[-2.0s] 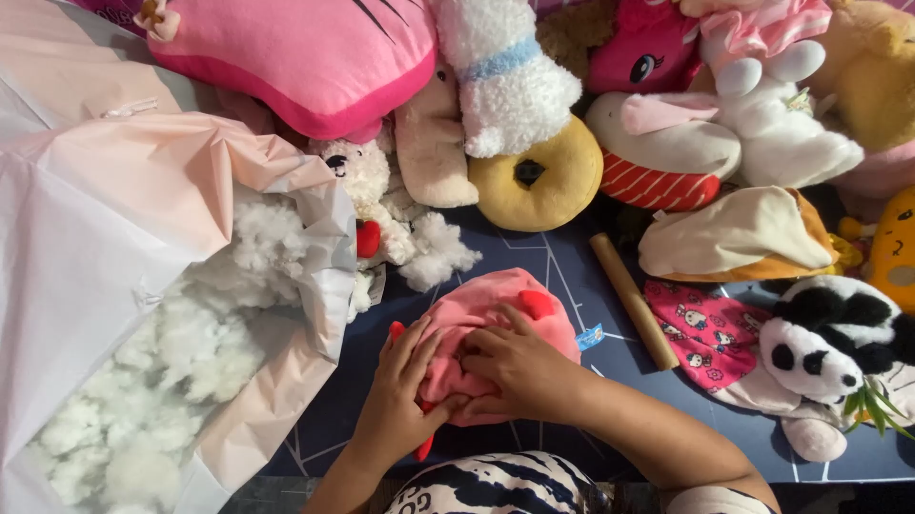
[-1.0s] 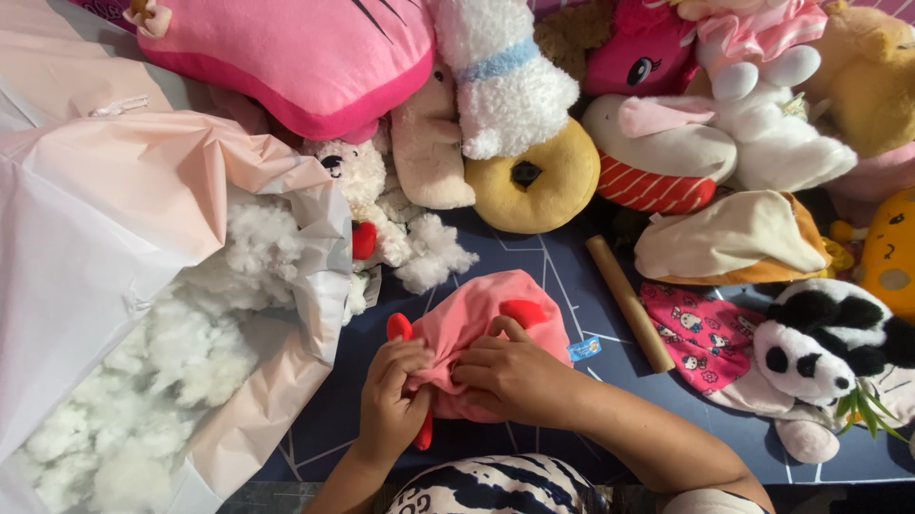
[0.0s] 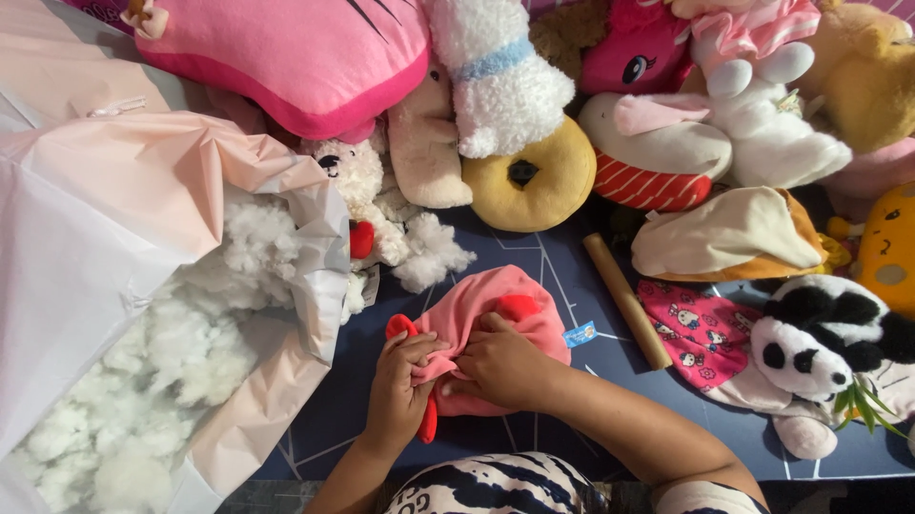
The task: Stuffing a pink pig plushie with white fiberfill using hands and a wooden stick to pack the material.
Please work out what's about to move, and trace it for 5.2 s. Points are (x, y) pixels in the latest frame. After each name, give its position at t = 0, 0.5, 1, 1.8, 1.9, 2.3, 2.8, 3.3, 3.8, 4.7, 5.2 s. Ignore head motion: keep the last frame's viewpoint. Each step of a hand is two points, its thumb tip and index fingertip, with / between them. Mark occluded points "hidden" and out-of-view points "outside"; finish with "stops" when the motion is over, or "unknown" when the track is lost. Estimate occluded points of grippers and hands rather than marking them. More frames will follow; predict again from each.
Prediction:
pink pig plushie: (488, 336) (474, 347) (481, 339) (498, 334) (498, 334) (498, 334) (498, 334) (519, 340) (507, 338) stops
clump of white fiberfill: (432, 253) (432, 253) (432, 253) (432, 253) (432, 253) (427, 244) (438, 239) (449, 270) (433, 299) (442, 291) (458, 303)
left hand: (434, 363)/(437, 356) (406, 359)/(400, 367) (417, 399)/(387, 353) (253, 340)/(169, 312) (254, 346)/(165, 320) (412, 364)/(389, 332) (454, 365)/(439, 309) (478, 350)/(472, 336) (460, 342)/(436, 317) (452, 332)/(444, 315) (453, 346)/(449, 328)
right hand: (441, 388)/(471, 373) (468, 348)/(462, 305) (485, 316)/(491, 299) (517, 307)/(519, 275) (519, 286)/(517, 261) (425, 270)/(426, 219) (458, 252)/(442, 232) (479, 288)/(468, 260) (475, 303)/(458, 326) (473, 313)/(479, 263) (472, 349)/(464, 346)

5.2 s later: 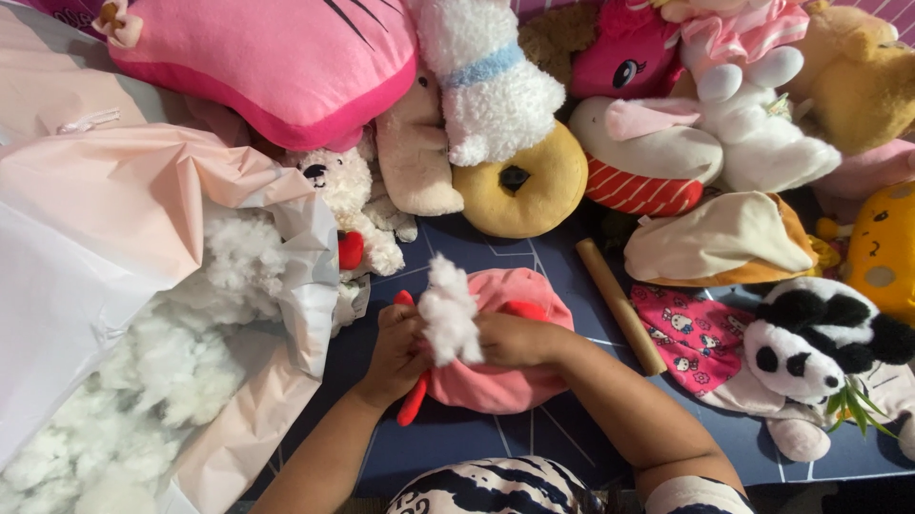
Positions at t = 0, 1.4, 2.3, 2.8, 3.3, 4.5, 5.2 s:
clump of white fiberfill: (449, 311) (446, 301) (448, 297) (438, 300) (446, 315) (432, 327) (443, 342)
small tuft of white fiberfill: hidden hidden hidden (430, 270) (446, 253) stops
left hand: (445, 355)/(440, 335) (448, 376)/(436, 355) (439, 357)/(426, 343) (427, 352)/(419, 345) (429, 350)/(420, 340) (443, 371)/(422, 360) (437, 367)/(419, 364)
right hand: (465, 357)/(456, 354) (443, 373)/(461, 381) (443, 397)/(485, 365) (453, 357)/(442, 305) (483, 330)/(450, 336) (457, 376)/(452, 350) (440, 407)/(476, 378)

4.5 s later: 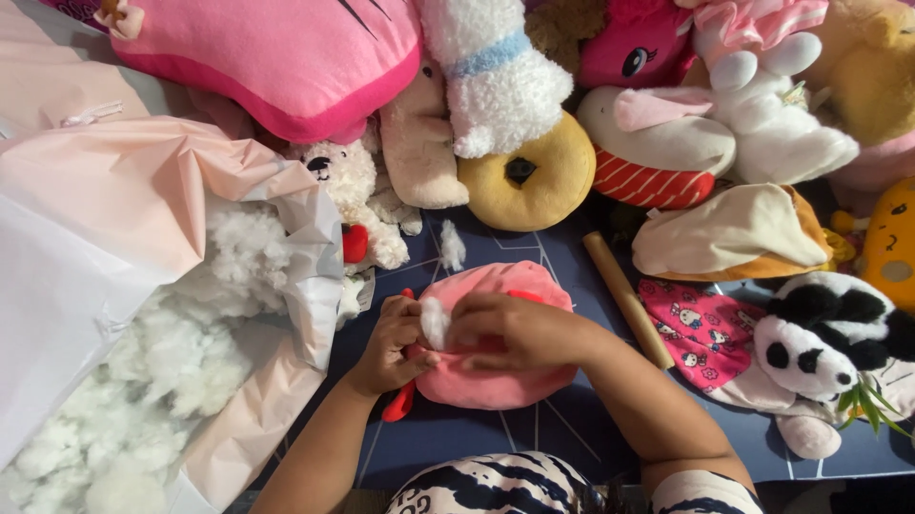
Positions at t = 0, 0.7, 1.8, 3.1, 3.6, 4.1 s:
clump of white fiberfill: (435, 321) (446, 336) (427, 338) (451, 332) hidden hidden
left hand: (446, 366)/(425, 354) (439, 362)/(422, 358) (402, 342)/(412, 353) (433, 364)/(426, 353) (420, 368)/(418, 353) (432, 378)/(424, 357)
right hand: (459, 371)/(454, 345) (442, 402)/(478, 373) (453, 427)/(427, 359) (459, 255)/(445, 242) (447, 370)/(457, 379) (447, 394)/(440, 353)

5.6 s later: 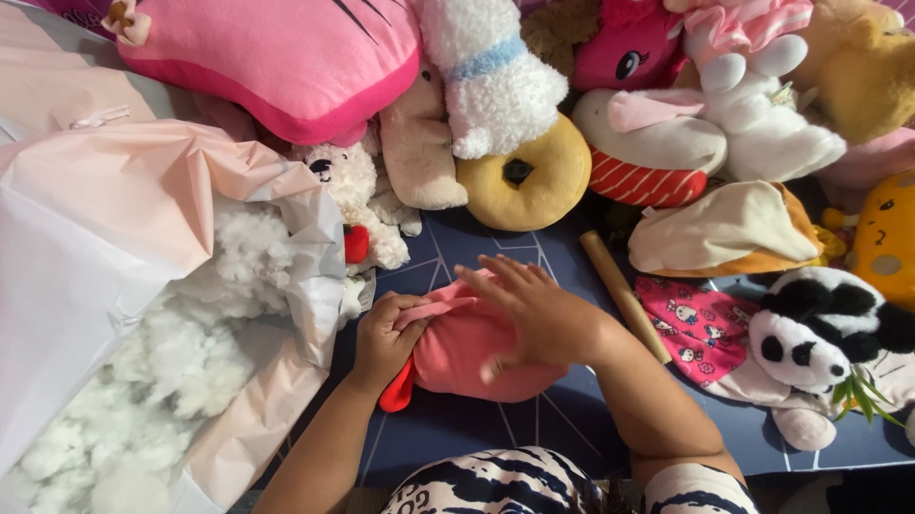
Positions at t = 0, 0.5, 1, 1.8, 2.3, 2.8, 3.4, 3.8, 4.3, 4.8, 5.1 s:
pink pig plushie: (479, 343) (475, 335) (464, 313) (464, 322) (454, 306) (461, 314) (462, 306) (470, 303) (469, 306) (467, 309) (478, 319)
left hand: (432, 311)/(428, 305) (451, 354)/(426, 283) (402, 290)/(401, 276) (420, 315)/(432, 282) (414, 305)/(412, 278) (415, 306)/(416, 281) (425, 316)/(423, 299) (408, 312)/(421, 296) (409, 313)/(419, 298) (414, 318)/(428, 287) (416, 303)/(416, 283)
right hand: (485, 383)/(458, 271) (476, 333)/(449, 292) (467, 299)/(454, 251) (463, 287)/(455, 275) (469, 313)/(469, 279) (453, 275)/(466, 282) (465, 277)/(493, 300) (415, 314)/(442, 333) (413, 305)/(441, 321) (416, 308)/(443, 325) (476, 335)/(479, 331)

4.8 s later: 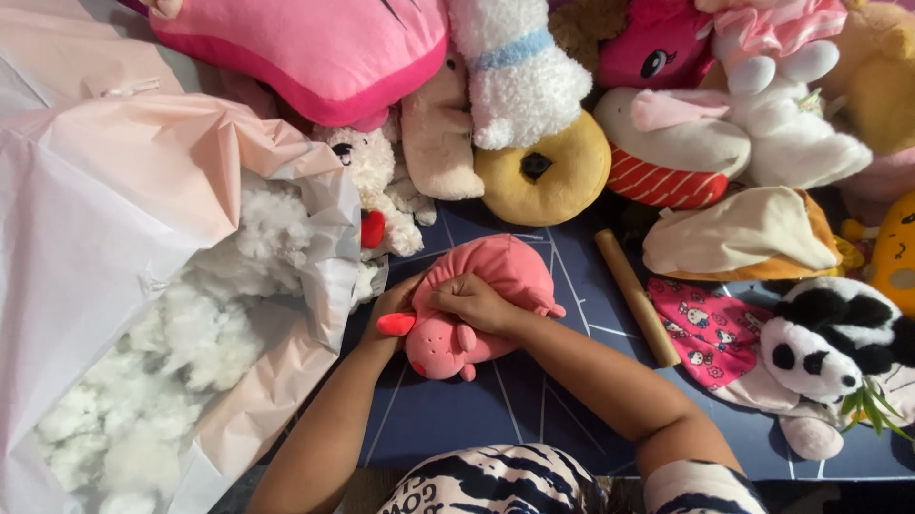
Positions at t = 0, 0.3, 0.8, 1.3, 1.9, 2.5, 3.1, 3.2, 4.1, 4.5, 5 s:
pink pig plushie: (479, 303) (491, 312) (514, 335) (503, 334) (494, 335) (487, 342) (492, 344) (493, 346) (491, 323) (519, 319) (524, 329)
wooden stick: (638, 297) (638, 297) (641, 302) (617, 261) (528, 281) (491, 340) (541, 261) (522, 273) (553, 361) (621, 273) (637, 291)
left hand: (425, 309)/(440, 280) (429, 294)/(430, 274) (473, 356)/(465, 345) (462, 367)/(444, 351) (434, 358)/(433, 341) (438, 324)/(435, 324) (448, 312)/(447, 309) (450, 306)/(448, 303) (464, 373)/(465, 355) (498, 374)/(486, 363) (490, 338)/(475, 320)
right hand: (429, 299)/(456, 317) (491, 326)/(493, 323) (653, 361)/(658, 313) (695, 293)/(707, 261) (582, 264)/(593, 225) (488, 351)/(499, 312) (566, 233)/(590, 196) (524, 254)/(535, 223) (560, 396)/(554, 377) (634, 275)/(678, 247) (668, 286)/(685, 251)

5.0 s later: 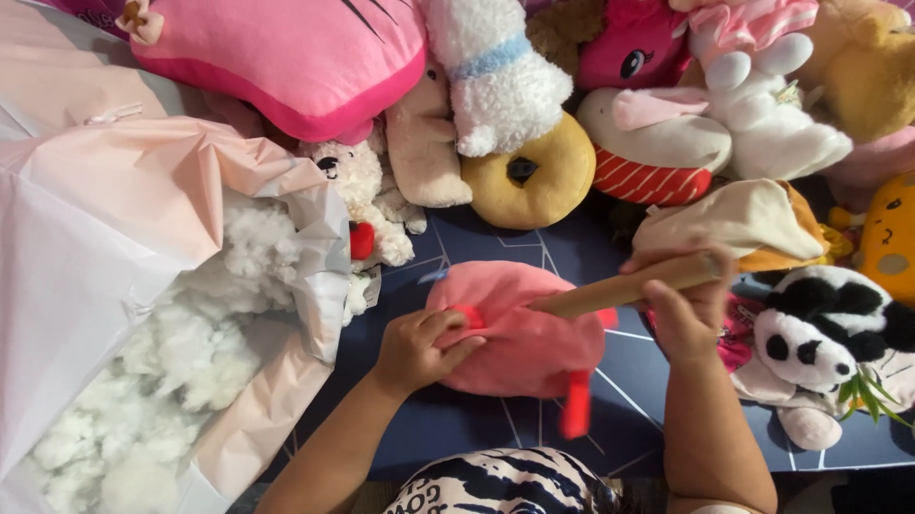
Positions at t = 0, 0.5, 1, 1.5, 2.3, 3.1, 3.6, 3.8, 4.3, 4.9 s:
pink pig plushie: (515, 330) (506, 329) (509, 333) (506, 331) (493, 318) (502, 315) (495, 318) (501, 324) (496, 326) (488, 329)
wooden stick: (625, 287) (538, 278) (590, 290) (592, 289) (536, 301) (508, 331) (538, 326) (592, 311) (558, 290) (553, 324)
left hand: (481, 340)/(466, 323) (496, 328)/(493, 300) (497, 353)/(485, 329) (465, 318)/(464, 319) (462, 321)/(458, 322) (473, 339)/(471, 337) (470, 330)/(467, 328) (466, 328)/(460, 322) (473, 328)/(467, 326) (453, 321)/(450, 318)
right hand: (653, 280)/(669, 245) (524, 286)/(541, 259) (613, 264)/(641, 233) (615, 268)/(649, 237) (521, 317)/(537, 298) (506, 350)/(492, 319) (515, 347)/(524, 323) (610, 311)/(613, 298) (558, 300)/(552, 288) (540, 337)/(516, 337)

